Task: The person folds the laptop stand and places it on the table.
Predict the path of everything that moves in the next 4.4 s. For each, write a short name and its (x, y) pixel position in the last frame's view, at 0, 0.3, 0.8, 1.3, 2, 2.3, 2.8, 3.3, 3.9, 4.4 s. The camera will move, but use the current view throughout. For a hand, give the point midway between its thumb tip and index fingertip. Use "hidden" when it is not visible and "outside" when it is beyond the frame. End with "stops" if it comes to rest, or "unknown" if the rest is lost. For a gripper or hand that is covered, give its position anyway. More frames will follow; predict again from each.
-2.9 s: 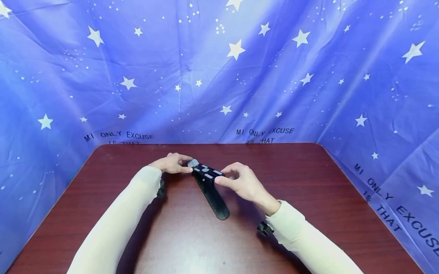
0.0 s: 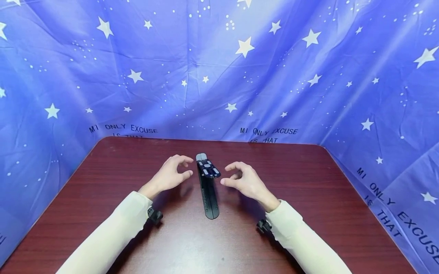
left hand: (195, 167) (198, 171) (203, 176) (205, 177) (205, 177) (205, 178) (205, 176) (204, 172) stops
right hand: (226, 177) (225, 176) (221, 177) (217, 176) (216, 177) (216, 177) (217, 176) (215, 171) stops

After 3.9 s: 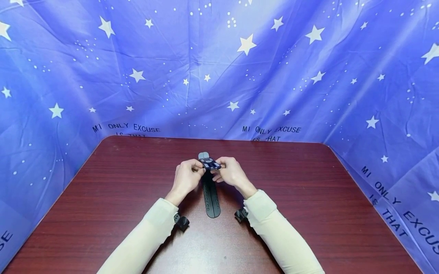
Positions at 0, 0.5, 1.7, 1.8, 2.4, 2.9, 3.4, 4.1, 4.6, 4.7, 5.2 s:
left hand: (207, 169) (206, 170) (206, 169) (206, 170) (205, 175) (206, 179) (206, 183) (206, 188) (206, 191) stops
right hand: (216, 170) (217, 171) (218, 169) (218, 170) (218, 175) (217, 179) (218, 182) (218, 185) stops

